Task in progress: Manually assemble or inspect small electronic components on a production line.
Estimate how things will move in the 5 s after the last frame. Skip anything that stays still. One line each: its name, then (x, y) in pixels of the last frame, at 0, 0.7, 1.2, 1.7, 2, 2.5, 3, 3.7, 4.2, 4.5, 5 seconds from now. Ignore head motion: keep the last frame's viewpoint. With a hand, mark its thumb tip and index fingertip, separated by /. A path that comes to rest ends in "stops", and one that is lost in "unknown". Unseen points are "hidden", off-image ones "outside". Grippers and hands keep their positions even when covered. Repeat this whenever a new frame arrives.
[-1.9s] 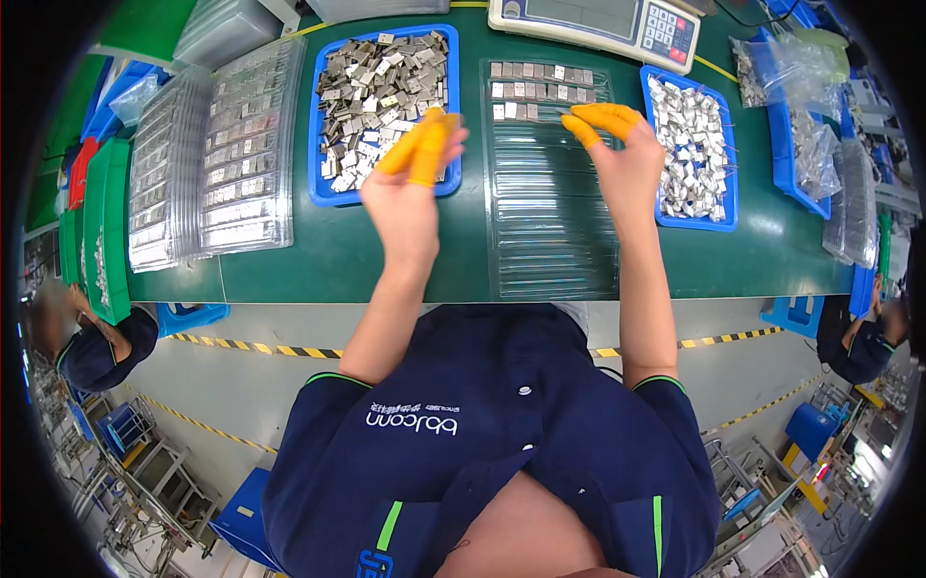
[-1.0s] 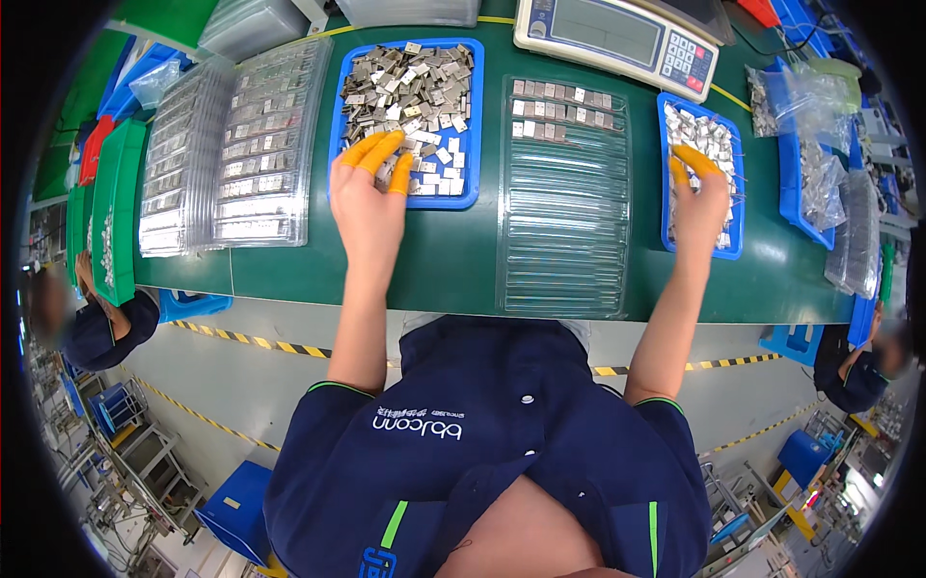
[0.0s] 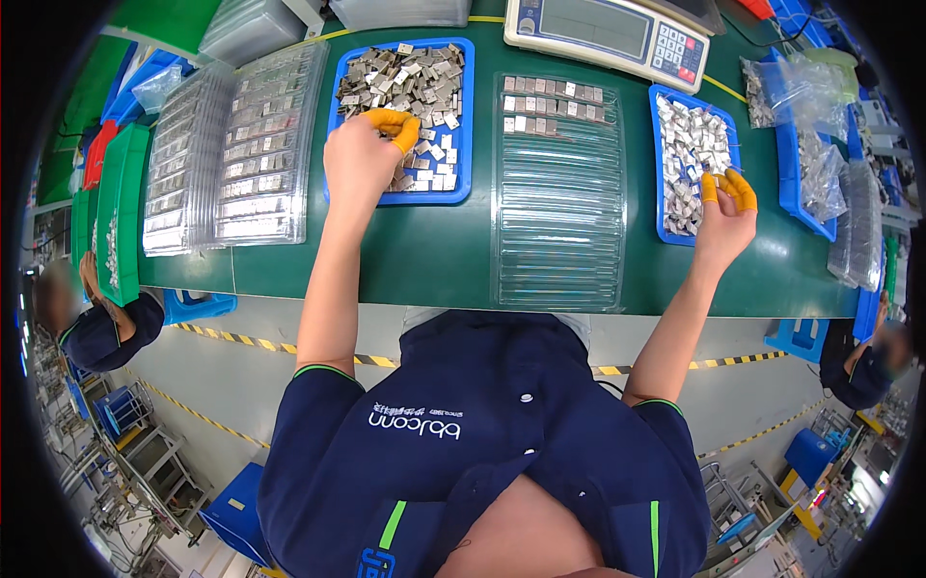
small metal connector shell: hidden (555, 164) (536, 164) (542, 171) (533, 166) (561, 215) (558, 167) (579, 126) (567, 126) stops
white connector insert with wire leads: (718, 179) (566, 173) (551, 172) (555, 177) (559, 176) (567, 220) hidden hidden hidden hidden hidden
left hand: (409, 132)/(391, 133) (546, 174)/(553, 152) (522, 172)/(522, 143) (530, 180)/(528, 154) (521, 173)/(517, 149) (551, 214)/(542, 142) (548, 179)/(544, 151) (535, 123)/(520, 91) (560, 174)/(550, 128) stops
right hand: (711, 178)/(722, 169) (567, 187)/(577, 160) (558, 192)/(571, 168) (567, 197)/(575, 174) (572, 194)/(583, 170) (560, 225)/(560, 185) (566, 193)/(561, 166) (601, 134)/(597, 120) (588, 142)/(585, 131) stops

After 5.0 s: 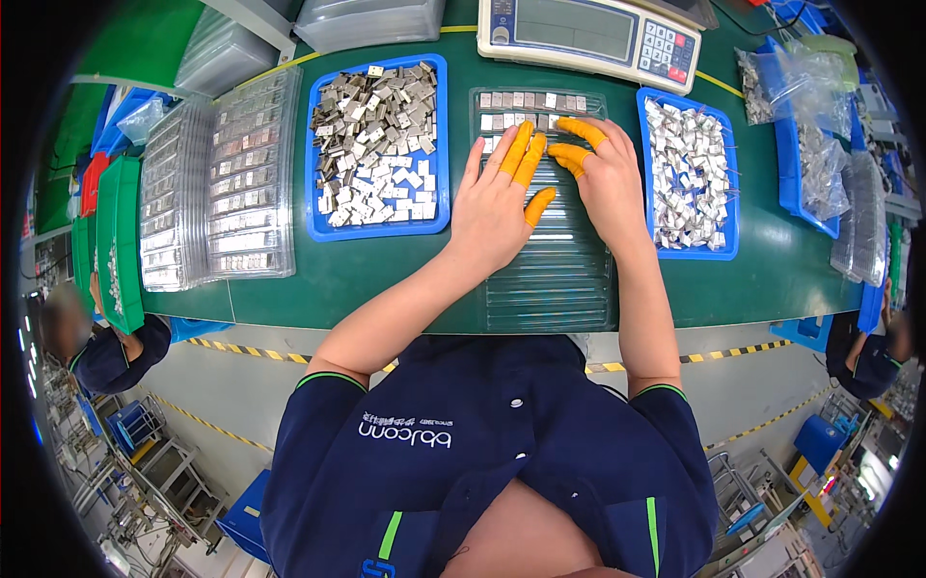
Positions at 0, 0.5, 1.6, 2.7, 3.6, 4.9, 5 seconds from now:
small metal connector shell: hidden hidden (428, 149) (545, 242) (519, 213) (520, 210) (522, 201)
white connector insert with wire leads: hidden hidden (704, 178) (554, 241) hidden hidden hidden
left hand: (548, 193)/(538, 144) (372, 166)/(357, 149) (413, 167)/(410, 141) (526, 251)/(531, 231) (505, 208)/(519, 215) (513, 220)/(526, 213) (509, 214)/(523, 212)
right hand: (577, 161)/(564, 148) (677, 187)/(688, 169) (713, 201)/(719, 178) (565, 251)/(568, 232) (554, 225)/(560, 206) (543, 222)/(543, 204) (548, 207)/(546, 193)

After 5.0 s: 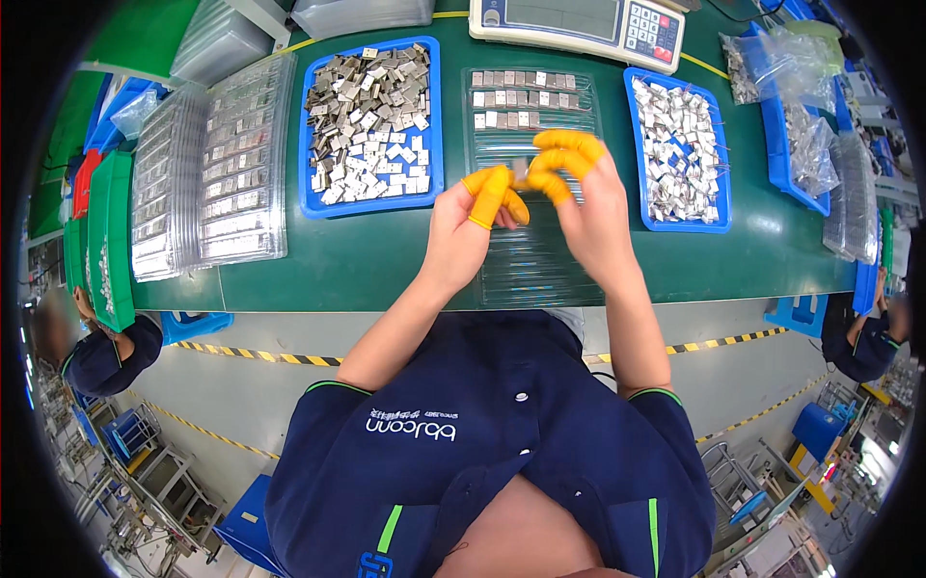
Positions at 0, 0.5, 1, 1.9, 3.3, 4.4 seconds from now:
small metal connector shell: (519, 171) (547, 121) stops
small metal connector shell: hidden hidden hidden (378, 117) (554, 207) (558, 124)
white connector insert with wire leads: hidden hidden hidden (672, 168) (568, 212) hidden
left hand: (506, 184)/(519, 184) (390, 194)/(403, 180) (359, 136)/(344, 124) (377, 128)/(375, 115) (535, 212)/(541, 187) (438, 200)/(439, 174)
right hand: (544, 178)/(542, 163) (570, 131)/(571, 117) (664, 169)/(671, 154) (683, 189)/(690, 179) (570, 216)/(569, 182) (577, 129)/(574, 117)

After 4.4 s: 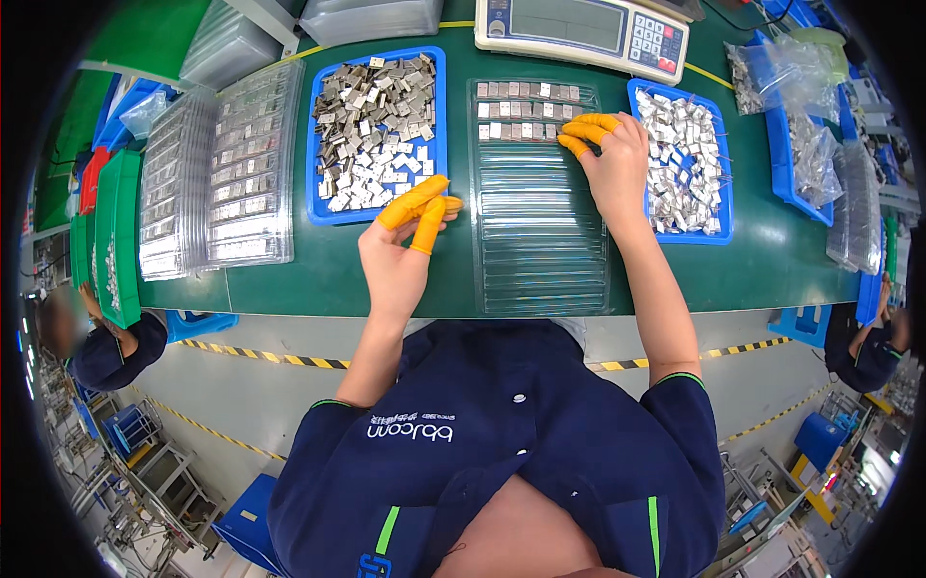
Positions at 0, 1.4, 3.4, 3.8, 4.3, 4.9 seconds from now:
small metal connector shell: hidden hidden hidden hidden (381, 119) (513, 152)
white connector insert with wire leads: hidden hidden hidden hidden (689, 161) (521, 161)
left hand: (440, 210)/(442, 184) (498, 215)/(502, 192) (367, 172)/(372, 162) (364, 138)/(346, 124) (372, 130)/(359, 123) (498, 166)/(490, 137)
right hand: (579, 139)/(577, 128) (589, 153)/(592, 139) (615, 144)/(611, 126) (672, 185)/(680, 173) (692, 170)/(697, 162) (532, 172)/(533, 147)

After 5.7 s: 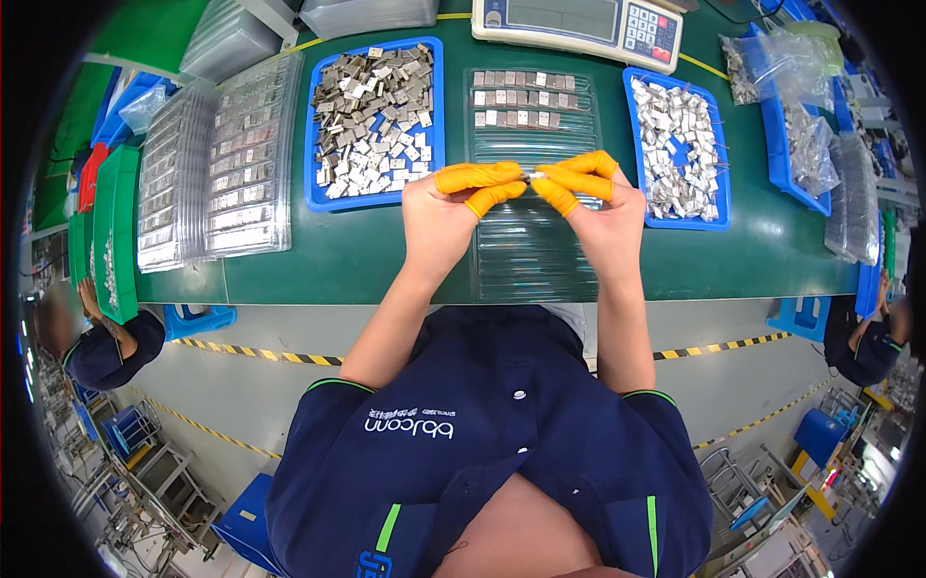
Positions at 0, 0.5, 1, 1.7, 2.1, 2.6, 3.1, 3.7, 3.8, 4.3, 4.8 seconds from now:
small metal connector shell: (524, 176) (547, 223) (551, 177) (536, 175) (537, 171) (532, 161) (568, 122) stops
white connector insert with wire leads: (534, 175) (553, 225) hidden hidden hidden hidden hidden hidden hidden hidden hidden
left hand: (509, 189)/(510, 168) (528, 225)/(532, 201) (533, 170)/(542, 163) (528, 181)/(534, 183) (531, 186)/(533, 179) (527, 179)/(533, 176) (411, 177)/(414, 169) (389, 126)/(369, 110) (393, 124)/(374, 109) (388, 103)/(379, 93) (448, 137)/(450, 115)
right hand: (546, 190)/(545, 172) (554, 228)/(550, 208) (569, 191)/(573, 172) (565, 187)/(561, 160) (564, 175)/(571, 152) (561, 172)/(561, 159) (597, 134)/(599, 117) (674, 170)/(680, 158) (680, 167)/(685, 158) (673, 178)/(680, 163) (710, 164)/(717, 156)

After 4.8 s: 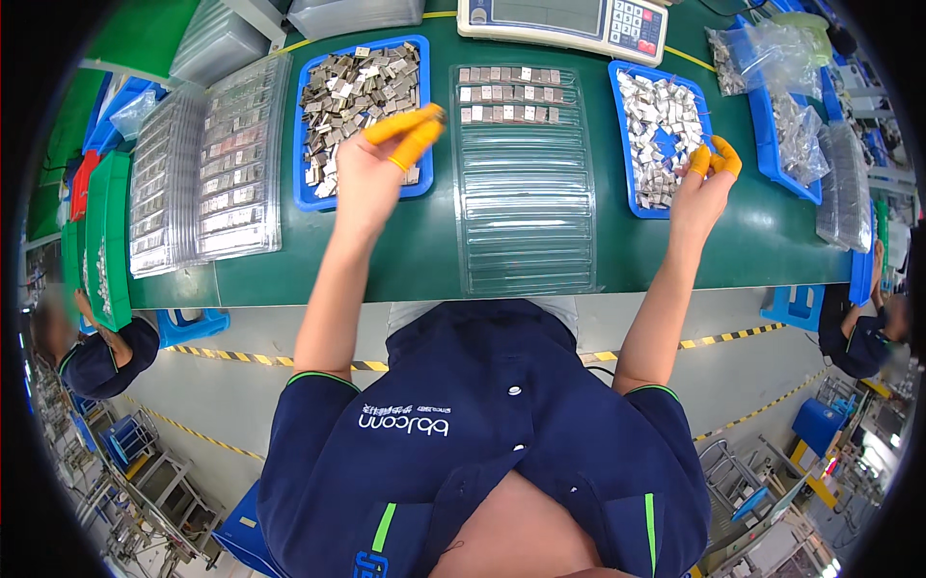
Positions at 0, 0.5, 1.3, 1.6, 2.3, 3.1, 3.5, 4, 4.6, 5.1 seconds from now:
small metal connector shell: (440, 116) (538, 148) (537, 192) (530, 183) (537, 165) (535, 125) (551, 111) (556, 117) hidden hidden
white connector insert with wire leads: (710, 152) (544, 152) (551, 200) hidden hidden hidden hidden hidden hidden hidden
left hand: (433, 134)/(434, 111) (521, 157)/(536, 140) (520, 195)/(527, 172) (515, 194)/(518, 167) (516, 165)/(520, 140) (528, 128)/(528, 110) (536, 127)/(537, 107) (540, 165)/(544, 123) (536, 156)/(532, 108) (382, 143)/(368, 119)
right hand: (697, 152)/(704, 143) (551, 169)/(549, 140) (553, 199)/(543, 171) (536, 194)/(535, 173) (555, 172)/(567, 151) (569, 155)/(573, 109) (579, 128)/(576, 114) (582, 127)/(575, 114) (635, 134)/(640, 117) (662, 157)/(666, 151)

